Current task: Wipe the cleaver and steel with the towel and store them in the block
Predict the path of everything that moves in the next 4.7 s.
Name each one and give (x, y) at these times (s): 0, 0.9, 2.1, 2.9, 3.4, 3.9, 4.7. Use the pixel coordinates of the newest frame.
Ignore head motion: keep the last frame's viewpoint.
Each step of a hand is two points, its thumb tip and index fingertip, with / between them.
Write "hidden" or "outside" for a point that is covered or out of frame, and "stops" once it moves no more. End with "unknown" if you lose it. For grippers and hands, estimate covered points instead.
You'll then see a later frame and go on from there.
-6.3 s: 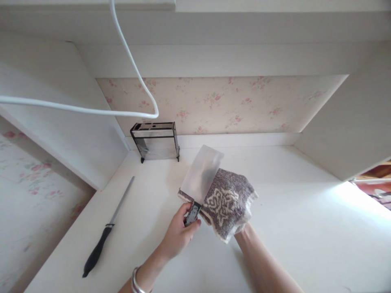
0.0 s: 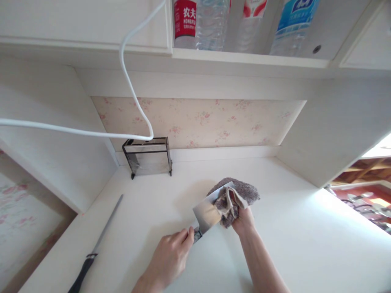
steel cleaver with dark handle: (206, 216) (193, 211) (200, 233) (188, 198) (191, 214) (191, 206) (208, 217)
gray-purple patterned towel: (235, 199) (238, 197) (225, 201) (196, 214) (202, 198) (243, 183) (261, 200)
left hand: (183, 244)/(196, 231) (169, 232)/(173, 227) (191, 241)/(184, 256) (184, 233)/(186, 225) (187, 241)/(188, 235) (187, 235)/(186, 233) (212, 241)/(210, 237)
right hand: (232, 194)/(231, 191) (234, 194)/(236, 189) (221, 198)/(221, 196) (193, 219)/(193, 216) (197, 190)/(202, 188) (245, 175)/(242, 172) (277, 200)/(264, 196)

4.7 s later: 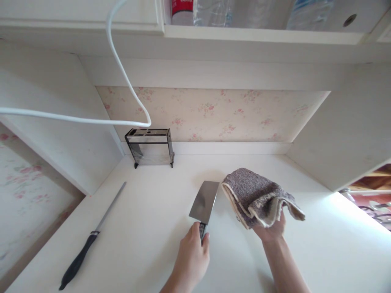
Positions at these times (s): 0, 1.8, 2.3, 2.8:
steel cleaver with dark handle: (203, 210) (211, 226) stops
gray-purple patterned towel: (260, 198) (168, 210) (69, 227) (50, 229)
left hand: (205, 233)/(204, 229) (159, 215)/(166, 205) (63, 227)/(62, 215) (44, 237)/(37, 220)
right hand: (278, 199)/(264, 195) (180, 214)/(175, 209) unknown

